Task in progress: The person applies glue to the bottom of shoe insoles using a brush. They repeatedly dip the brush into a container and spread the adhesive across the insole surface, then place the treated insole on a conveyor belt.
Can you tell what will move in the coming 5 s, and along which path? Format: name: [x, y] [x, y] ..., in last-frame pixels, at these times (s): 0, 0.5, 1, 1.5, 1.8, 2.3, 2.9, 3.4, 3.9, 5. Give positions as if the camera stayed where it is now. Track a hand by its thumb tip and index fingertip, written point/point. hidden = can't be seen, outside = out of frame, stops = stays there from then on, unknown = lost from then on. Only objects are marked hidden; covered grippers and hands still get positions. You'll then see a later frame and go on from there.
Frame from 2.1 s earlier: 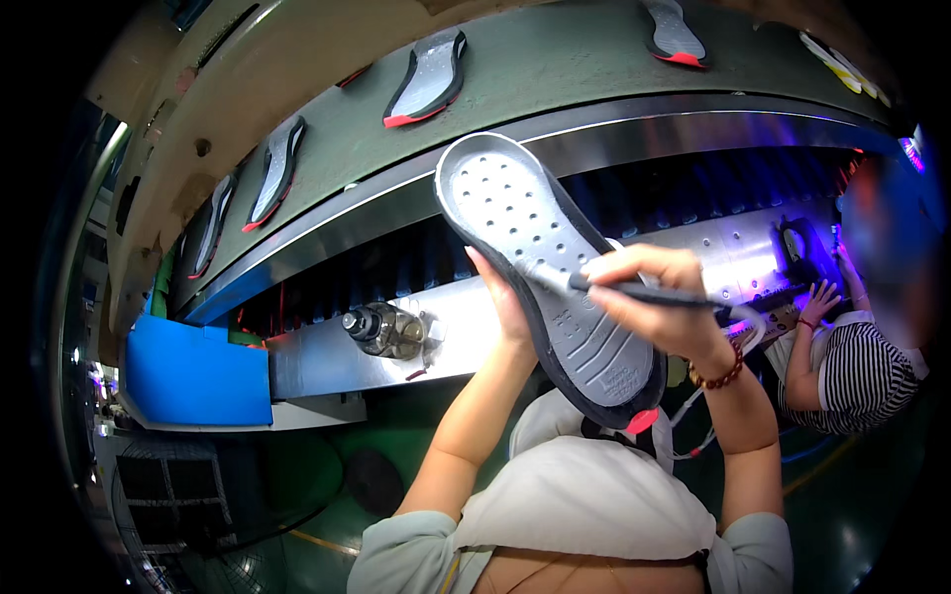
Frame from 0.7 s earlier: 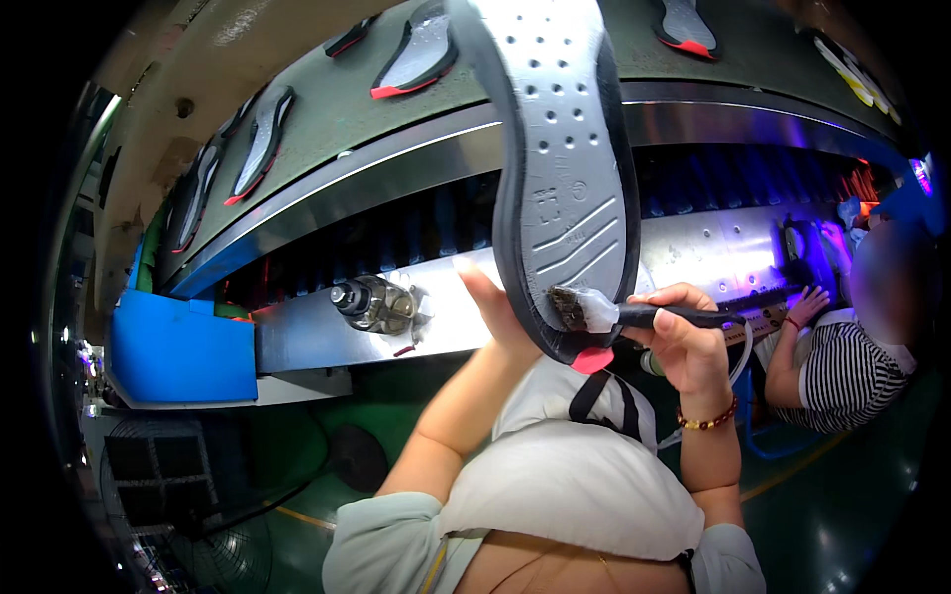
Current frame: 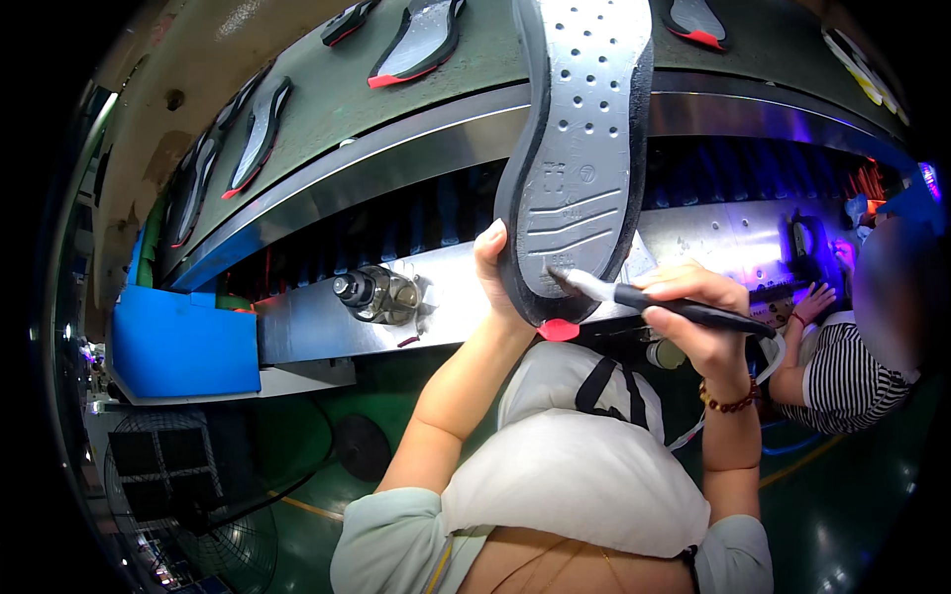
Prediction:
gray shoe sole with black rim and red tip: [580, 156] [622, 177] [633, 281] [622, 280] [610, 277] [602, 273] [630, 250] [618, 274] [606, 276] [604, 264]
black-handled glue brush with tube: [646, 301] [653, 327] [680, 355] [699, 331] [717, 314] [735, 283] [658, 296] [688, 242] [627, 282] [632, 323]
left hand: [501, 222]/[554, 197] [527, 197]/[578, 197] [582, 253]/[611, 264] [559, 265]/[582, 267] [528, 266]/[553, 269] [509, 268]/[536, 262] [552, 255]/[596, 261] [570, 272]/[604, 280] [573, 277]/[602, 284] [559, 259]/[600, 269]
right hand: [637, 330]/[639, 311] [650, 355]/[648, 335] [668, 366]/[662, 356] [694, 348]/[684, 338] [707, 335]/[704, 326] [721, 307]/[717, 292] [656, 304]/[651, 291] [672, 239]/[678, 226] [610, 293]/[622, 273] [631, 327]/[633, 318]

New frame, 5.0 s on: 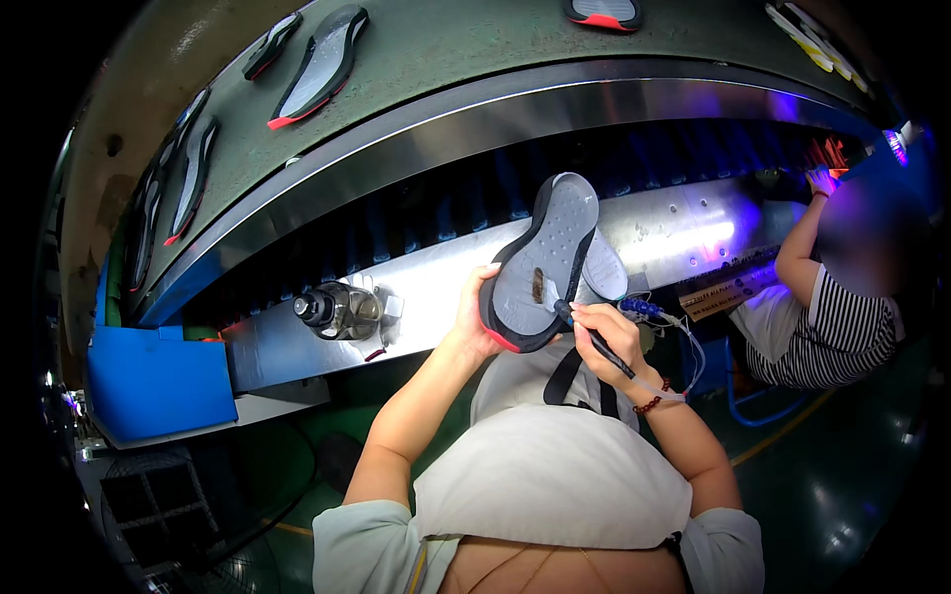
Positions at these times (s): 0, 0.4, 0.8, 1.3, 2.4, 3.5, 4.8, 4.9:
gray shoe sole with black rim and red tip: [542, 264] [536, 268] [531, 272] [675, 120] [704, 5] stops
black-handled glue brush with tube: [580, 324] [586, 316] [591, 312] [715, 334] [595, 250] stops
left hand: [495, 264]/[542, 268] [494, 269]/[540, 270] [486, 272]/[529, 273] [614, 78]/[673, 103] [380, 354]/[407, 346] [351, 271]/[427, 228] [467, 271]/[537, 215] [465, 285]/[533, 218]
right hand: [579, 327]/[580, 318] [584, 312]/[583, 302] [611, 297]/[599, 298] [726, 337]/[721, 329] [615, 259]/[601, 253] [639, 270]/[518, 242] [456, 364]/[494, 294] [462, 371]/[495, 292]

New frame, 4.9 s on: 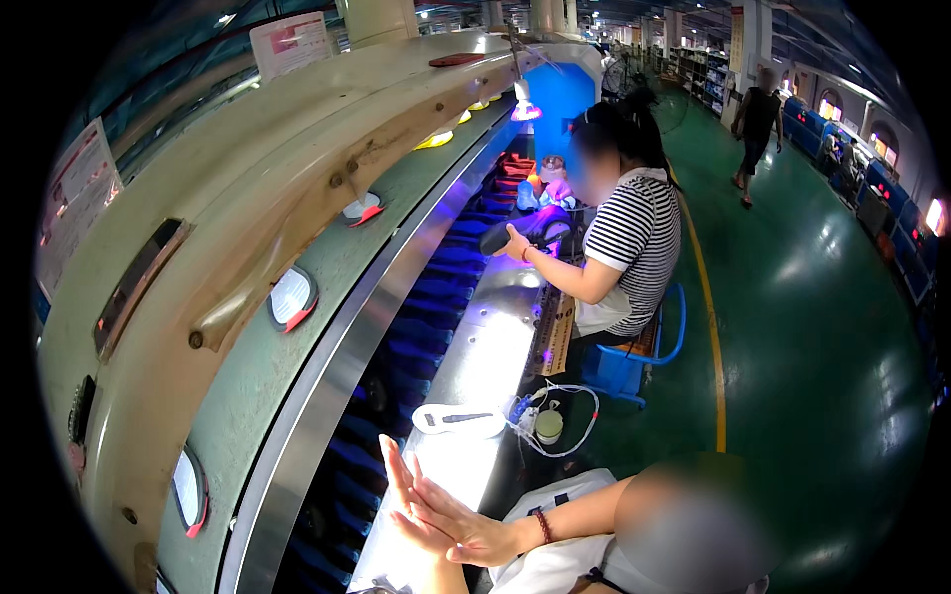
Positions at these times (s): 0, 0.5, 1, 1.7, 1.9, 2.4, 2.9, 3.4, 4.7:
left hand: [395, 509]/[389, 444] [566, 442]/[541, 389] [750, 300]/[736, 262] [802, 321]/[810, 316] [787, 307]/[789, 318] [790, 281]/[791, 291] [800, 256]/[802, 264] [811, 246]/[814, 252] [744, 214]/[737, 218]
right hand: [454, 555]/[416, 500] [569, 429]/[541, 359] [731, 332]/[729, 288] [777, 318]/[789, 302] [763, 310]/[767, 295] [772, 295]/[773, 279] [783, 270]/[781, 265] [799, 244]/[799, 243] [802, 248]/[804, 249]

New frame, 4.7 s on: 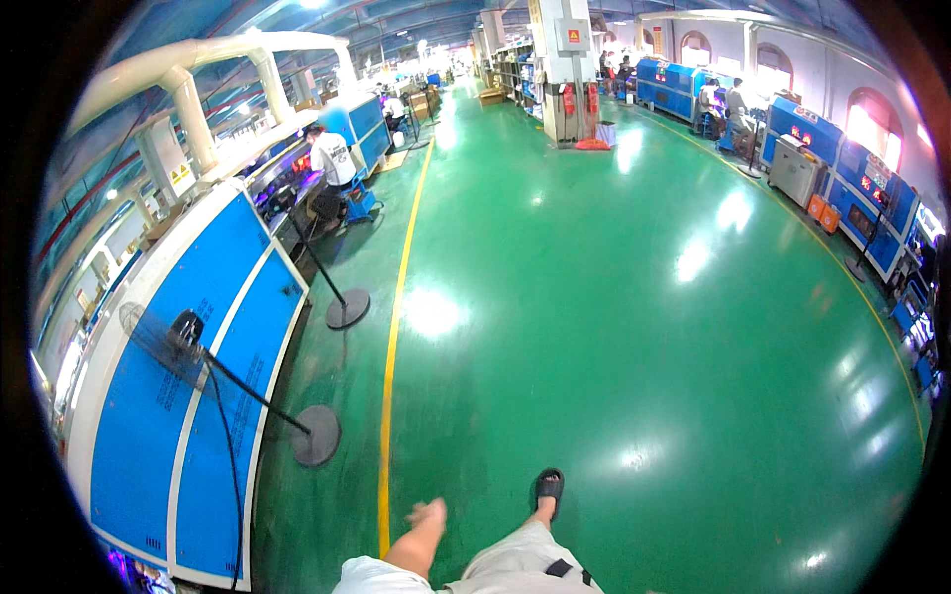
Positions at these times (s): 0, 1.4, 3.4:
left hand: [437, 495]/[427, 502] [407, 374]/[406, 386] [452, 299]/[459, 308]
right hand: [607, 529]/[624, 507] [695, 360]/[694, 371] [595, 194]/[604, 205]

